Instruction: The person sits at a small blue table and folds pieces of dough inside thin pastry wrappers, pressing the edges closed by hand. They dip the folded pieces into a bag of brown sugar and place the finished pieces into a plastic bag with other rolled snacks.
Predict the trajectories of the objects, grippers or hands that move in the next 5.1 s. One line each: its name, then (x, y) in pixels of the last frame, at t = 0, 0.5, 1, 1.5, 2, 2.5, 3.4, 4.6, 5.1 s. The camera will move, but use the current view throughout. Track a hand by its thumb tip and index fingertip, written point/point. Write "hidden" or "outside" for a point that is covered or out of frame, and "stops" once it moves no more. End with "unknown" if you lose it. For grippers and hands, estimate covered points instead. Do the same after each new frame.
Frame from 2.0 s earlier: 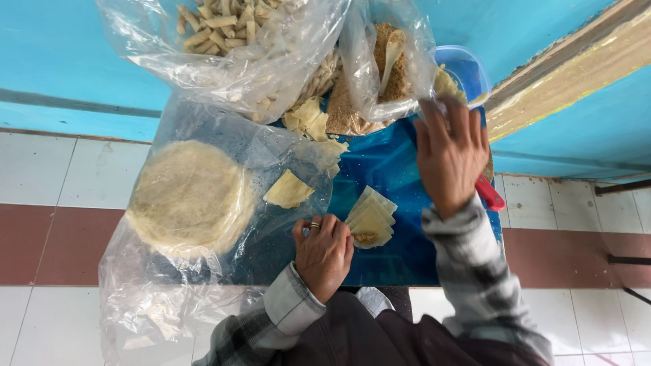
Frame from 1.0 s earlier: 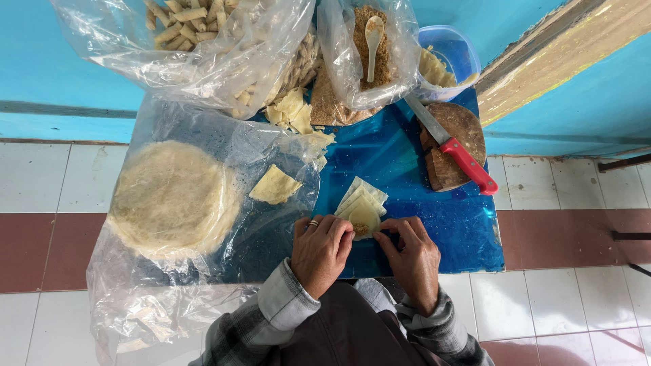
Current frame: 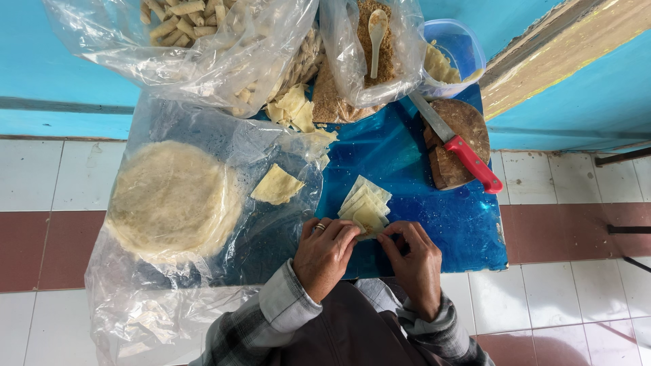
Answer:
pastry wrapper rolled around filling: (365, 220) (364, 219) (364, 219) (367, 214) (369, 213) (367, 217) (364, 211) (369, 195) (360, 169)
left hand: (355, 242)/(358, 229) (354, 241)/(356, 230) (356, 240)/(360, 228) (358, 228)/(362, 222) (363, 216)/(359, 211) (361, 226)/(361, 221) (354, 219)/(359, 212) (355, 210)/(361, 195) (336, 209)/(333, 208)
right hand: (377, 236)/(385, 229) (379, 238)/(386, 230) (372, 244)/(375, 228) (370, 232)/(371, 222) (376, 238)/(371, 227) (368, 226)/(370, 218) (369, 229)/(374, 220) (375, 213)/(372, 198) (364, 178)/(361, 159)

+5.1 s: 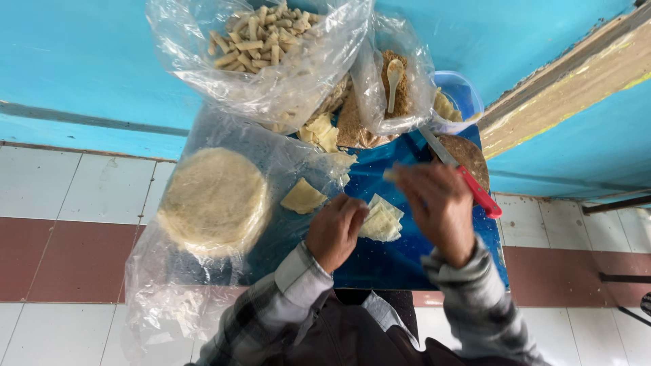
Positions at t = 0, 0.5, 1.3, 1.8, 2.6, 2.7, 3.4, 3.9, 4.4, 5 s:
white plastic spoon: (394, 81) (395, 79) (396, 75) (402, 71) (416, 95) (422, 96) (440, 135) (402, 223) (395, 227) (399, 231)
clear plastic bag of brown sugar: (393, 79) (393, 79) (393, 79) (393, 79) (393, 79) (393, 79) (400, 91) (395, 88) stops
left hand: (364, 213)/(361, 212) (361, 235)/(354, 226) (366, 229)/(357, 221) (366, 229)/(357, 221) (395, 156)/(389, 153) (409, 106)/(400, 91) (367, 116)/(375, 110) (382, 186)/(381, 184) (384, 240)/(380, 223) (385, 235)/(381, 223)

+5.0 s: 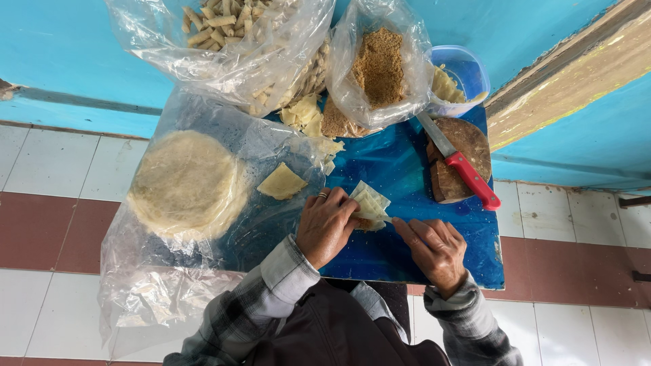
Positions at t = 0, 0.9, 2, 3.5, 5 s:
white plastic spoon: (376, 221) (373, 82) (373, 95) stops
left hand: (358, 225)/(354, 212) (336, 225)/(330, 219) (351, 226)/(349, 218) (350, 208)/(348, 203) (355, 209)/(352, 207)
right hand: (409, 232)/(395, 219) (379, 74)/(377, 48) (366, 226)/(372, 217) (358, 221)/(357, 212) (361, 215)/(364, 205)

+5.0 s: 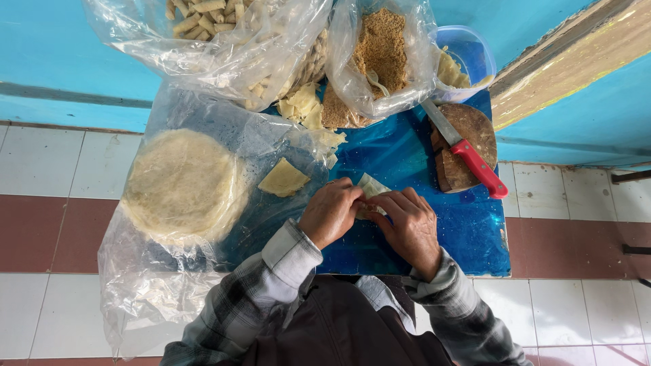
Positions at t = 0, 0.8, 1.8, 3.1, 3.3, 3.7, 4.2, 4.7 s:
pastry wrapper rolled around filling: (365, 204) (367, 197) (371, 193) (367, 209) (343, 204) (315, 190) (331, 197) (335, 199)
left hand: (362, 206)/(359, 203) (362, 201)/(363, 195) (357, 201)/(365, 190) (364, 216)/(367, 203) (342, 213)/(347, 202) (316, 200)/(320, 183) (330, 205)/(337, 194) (334, 205)/(340, 194)
right hand: (370, 213)/(372, 203) (372, 205)/(374, 197) (373, 200)/(376, 191) (368, 215)/(376, 201) (356, 221)/(364, 193) (420, 100)/(422, 78) (427, 105)/(432, 82) (455, 98)/(444, 80)

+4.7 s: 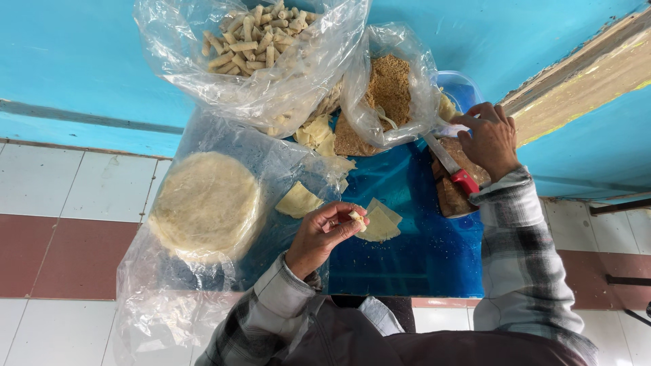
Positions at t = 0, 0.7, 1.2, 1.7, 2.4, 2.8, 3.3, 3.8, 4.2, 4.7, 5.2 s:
pastry wrapper rolled around filling: (357, 219) (358, 231) (357, 228) (355, 228) (352, 227) (362, 234) (362, 232) (372, 239) (376, 242) (384, 250) (391, 253)
left hand: (357, 225)/(361, 215) (354, 235)/(360, 227) (353, 233)/(358, 225) (352, 232)/(358, 223) (349, 232)/(355, 220) (361, 244)/(362, 230) (360, 242)/(362, 230) (366, 249)/(370, 235) (372, 249)/(374, 240) (384, 257)/(384, 245) (386, 261)/(385, 225)
right hand: (458, 133)/(448, 117) (371, 245)/(361, 221) (387, 219)/(364, 206) (381, 238)/(370, 230) (375, 244)/(367, 232) (369, 239)/(376, 230) (376, 244)/(368, 236) (377, 247)/(390, 229) (379, 252)/(387, 238) (391, 264)/(405, 252) (390, 262)/(400, 245)

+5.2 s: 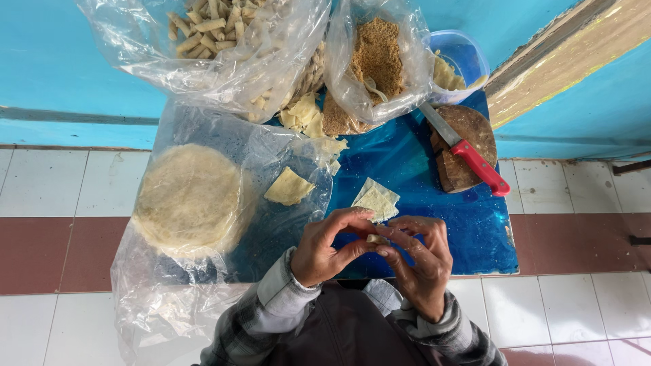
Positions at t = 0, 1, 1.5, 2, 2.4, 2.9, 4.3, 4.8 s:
white plastic spoon: (375, 89) (375, 89) (375, 89) (375, 89) (375, 89) (375, 89) (375, 89) (375, 63)
left hand: (373, 247)/(368, 210) (373, 244)/(367, 215) (225, 41)/outside (364, 238)/(366, 226) (354, 230)/(355, 221) (352, 227)/(355, 216) (364, 236)/(362, 215) (358, 233)/(355, 217)
right hand: (376, 249)/(385, 230) (406, 257)/(399, 252) (415, 231)/(417, 215) (447, 155)/(453, 131) (433, 107)/(434, 87) (452, 99)/(446, 79) (429, 114)/(426, 106) (386, 60)/(385, 59)

